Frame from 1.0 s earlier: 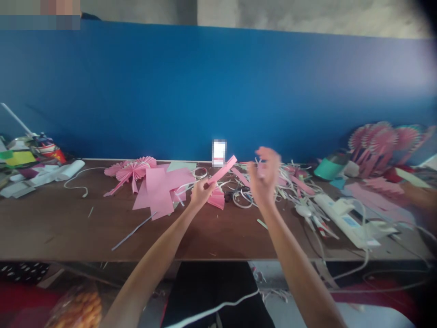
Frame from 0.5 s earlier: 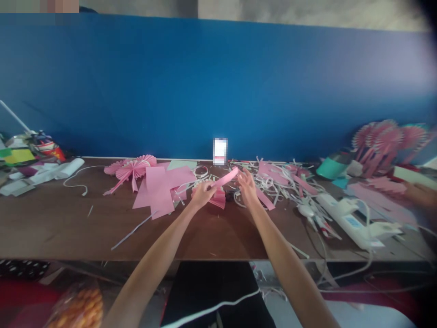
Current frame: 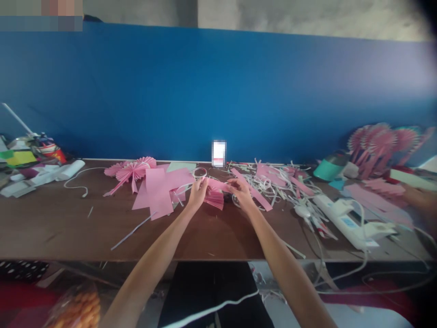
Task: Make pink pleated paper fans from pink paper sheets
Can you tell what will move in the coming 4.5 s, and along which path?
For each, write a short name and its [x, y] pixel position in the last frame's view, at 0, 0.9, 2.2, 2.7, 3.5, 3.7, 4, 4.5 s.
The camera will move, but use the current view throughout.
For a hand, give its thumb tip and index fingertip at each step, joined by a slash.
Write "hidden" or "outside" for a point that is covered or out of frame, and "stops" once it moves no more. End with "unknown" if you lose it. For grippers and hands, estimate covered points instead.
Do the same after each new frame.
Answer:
left hand: [209, 179]/[210, 187] [215, 186]/[214, 195] [212, 181]/[215, 180] [216, 184]/[218, 181] [210, 179]/[216, 179] [212, 181]/[216, 185] [213, 185]/[216, 189] [213, 184]/[216, 182]
right hand: [228, 186]/[228, 182] [224, 189]/[224, 188] [221, 191]/[219, 191] [219, 191]/[219, 190] [218, 191]/[219, 186] [222, 189]/[220, 187] [227, 187]/[229, 185] [227, 188]/[223, 182]

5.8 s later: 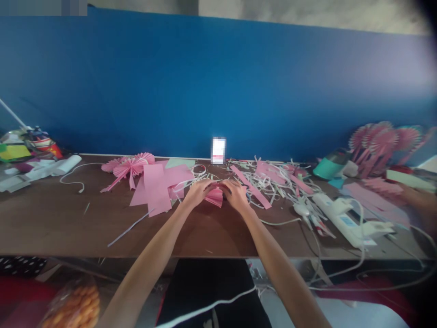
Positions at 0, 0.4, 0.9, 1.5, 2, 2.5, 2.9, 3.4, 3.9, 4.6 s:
left hand: [217, 188]/[219, 183] [217, 188]/[220, 187] [214, 185]/[216, 185] [205, 181]/[209, 181] [212, 187]/[218, 185] [214, 189]/[219, 188] [212, 188]/[218, 186] [206, 184]/[208, 184] [213, 189]/[217, 186] [205, 186]/[209, 184]
right hand: [220, 187]/[217, 186] [219, 189]/[217, 187] [222, 186]/[222, 188] [229, 185]/[229, 188] [219, 189]/[218, 187] [219, 190]/[217, 190] [220, 189]/[218, 190] [228, 185]/[226, 187] [224, 187]/[222, 189] [230, 184]/[228, 188]

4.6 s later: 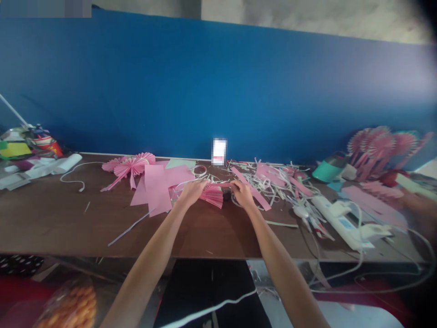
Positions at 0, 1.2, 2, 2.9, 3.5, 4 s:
pink paper strip: [219, 183] [233, 176] [218, 184] [224, 213] [220, 212] [220, 212]
pink paper strip: [253, 190] [253, 190] [253, 190] [251, 187] [246, 178] [236, 180]
left hand: [206, 187]/[209, 185] [204, 198]/[213, 185] [218, 186]/[218, 183] [225, 208]/[227, 209] [222, 196]/[227, 192] [222, 192]/[223, 178]
right hand: [231, 185]/[229, 189] [238, 183]/[235, 184] [221, 192]/[221, 192] [251, 185]/[248, 185] [250, 180]/[246, 176] [240, 181]/[240, 170]

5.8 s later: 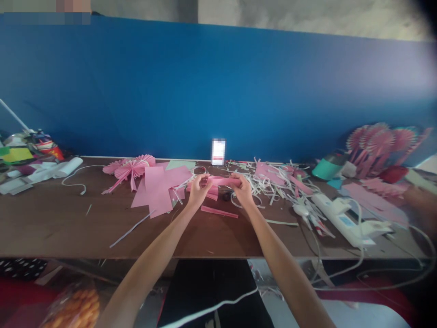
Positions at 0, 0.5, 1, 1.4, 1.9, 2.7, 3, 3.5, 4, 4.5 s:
left hand: [212, 181]/[210, 176] [210, 180]/[210, 179] [211, 181]/[211, 180] [210, 181]/[211, 180] [208, 180]/[210, 178] [210, 181]/[212, 182] [210, 181]/[212, 184] [218, 188]/[219, 190] [219, 189]/[220, 194] [214, 183]/[214, 184]
right hand: [232, 183]/[231, 176] [235, 179]/[235, 176] stops

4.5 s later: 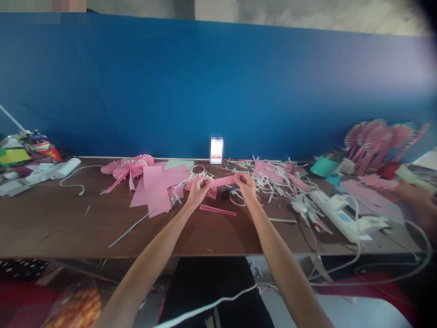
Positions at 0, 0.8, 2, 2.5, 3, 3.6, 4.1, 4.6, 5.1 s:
pink paper strip: [223, 181] [221, 181] [214, 185] [216, 182] [218, 182] stops
right hand: [235, 177]/[235, 176] [236, 177]/[235, 174] [223, 186]/[220, 181] [225, 185]/[221, 184] [229, 180]/[229, 182] [232, 180]/[231, 179] stops

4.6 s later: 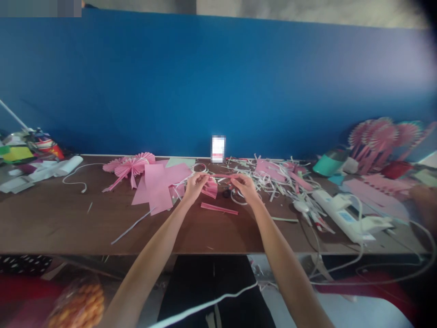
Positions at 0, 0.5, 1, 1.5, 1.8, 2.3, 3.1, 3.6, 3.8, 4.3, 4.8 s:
pink paper strip: [219, 177] [221, 177] [221, 177] [221, 178] [223, 178] [222, 181] [222, 182] stops
left hand: [208, 177]/[210, 176] [210, 178]/[212, 178] [211, 179]/[213, 180] [210, 178]/[211, 180] [212, 180]/[213, 181] [219, 189]/[221, 182] [216, 187]/[220, 185] [218, 187]/[220, 186] [218, 188]/[219, 187] [216, 189]/[217, 194] [216, 190]/[218, 193]
right hand: [233, 179]/[230, 177] [233, 178]/[230, 176] [233, 178]/[231, 177] [233, 178]/[231, 179] [235, 178]/[234, 180] [226, 185]/[224, 186] [227, 181]/[225, 180] [226, 181]/[224, 182] [225, 182]/[223, 182] [222, 185]/[220, 185] [225, 186]/[220, 187]

